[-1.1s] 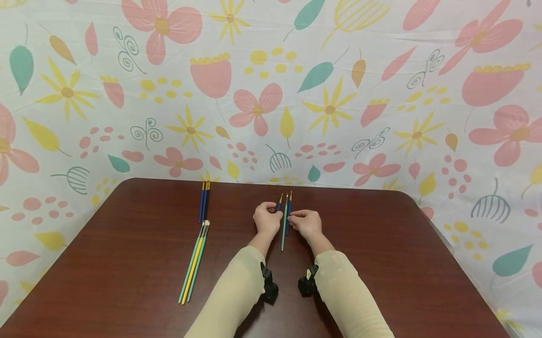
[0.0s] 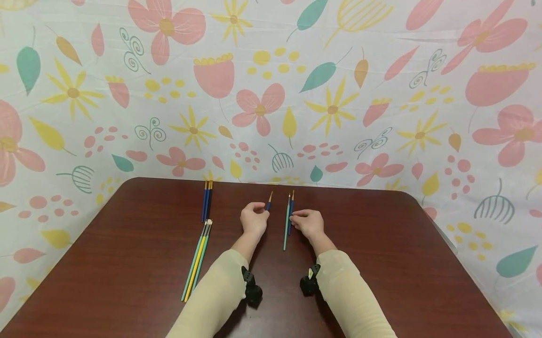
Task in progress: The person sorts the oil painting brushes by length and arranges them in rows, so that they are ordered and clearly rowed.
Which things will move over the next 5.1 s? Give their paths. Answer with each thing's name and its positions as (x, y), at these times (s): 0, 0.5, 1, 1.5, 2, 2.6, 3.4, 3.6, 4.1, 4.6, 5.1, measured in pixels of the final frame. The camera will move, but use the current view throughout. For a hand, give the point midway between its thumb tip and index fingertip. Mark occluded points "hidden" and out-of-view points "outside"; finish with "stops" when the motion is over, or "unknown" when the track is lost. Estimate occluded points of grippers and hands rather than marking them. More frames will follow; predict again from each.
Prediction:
short blue paintbrush: (268, 209) (257, 208) (247, 205) (236, 202) (223, 197) (209, 195) (200, 199) stops
left hand: (276, 209) (265, 208) (255, 204) (244, 200) (231, 196) (217, 195) (207, 198) (208, 198) (209, 197) stops

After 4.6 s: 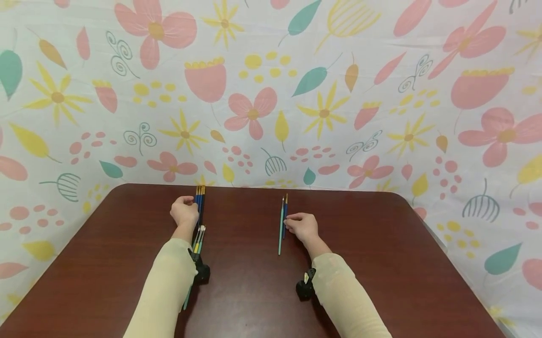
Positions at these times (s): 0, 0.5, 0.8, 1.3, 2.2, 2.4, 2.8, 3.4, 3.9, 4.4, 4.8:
left hand: (203, 201) (205, 200) (206, 199) (216, 197) (238, 198) (243, 199) (252, 201) (268, 204) (280, 206) (287, 207) (290, 209)

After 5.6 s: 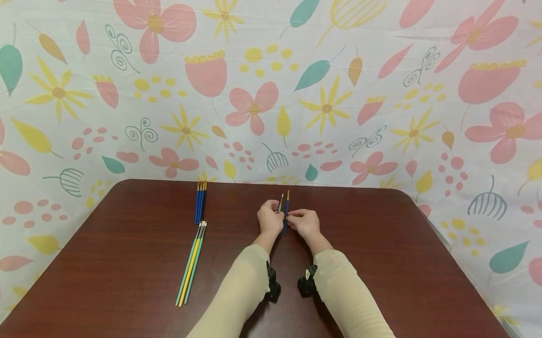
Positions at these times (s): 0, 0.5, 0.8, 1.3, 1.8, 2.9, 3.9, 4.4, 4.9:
long teal paintbrush: (276, 220) (276, 218) (275, 218) (270, 218) (262, 217) (236, 221) (213, 229) (202, 232) (191, 242)
left hand: (288, 207) (288, 206) (287, 206) (283, 206) (273, 205) (248, 209) (225, 216) (213, 219) (202, 227)

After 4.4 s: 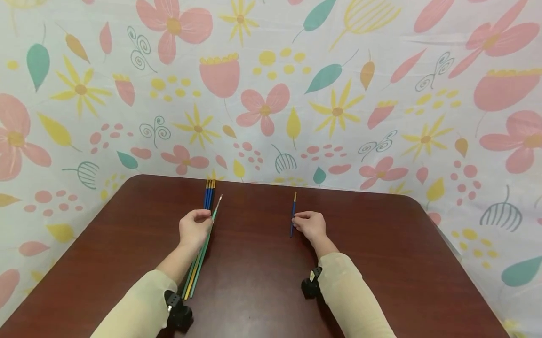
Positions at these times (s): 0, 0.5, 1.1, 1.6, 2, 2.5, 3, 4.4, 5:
long teal paintbrush: (209, 229) (199, 238) (192, 251) (193, 254) stops
short blue paintbrush: (293, 214) (293, 214) (293, 214) (293, 214) (293, 214) (292, 213) (290, 212) (287, 207) (270, 210)
left hand: (220, 217) (210, 225) (205, 234) (206, 235) (212, 232) stops

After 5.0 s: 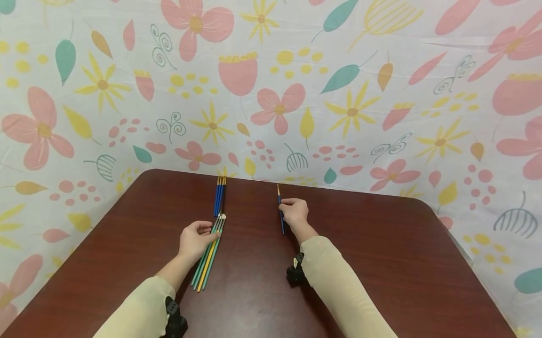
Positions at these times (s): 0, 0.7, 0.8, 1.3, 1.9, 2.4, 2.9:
short blue paintbrush: (280, 208) (257, 207) (253, 206) (243, 204) (236, 203) (233, 200) (231, 200)
right hand: (289, 203) (265, 201) (262, 201) (252, 198) (245, 194) stops

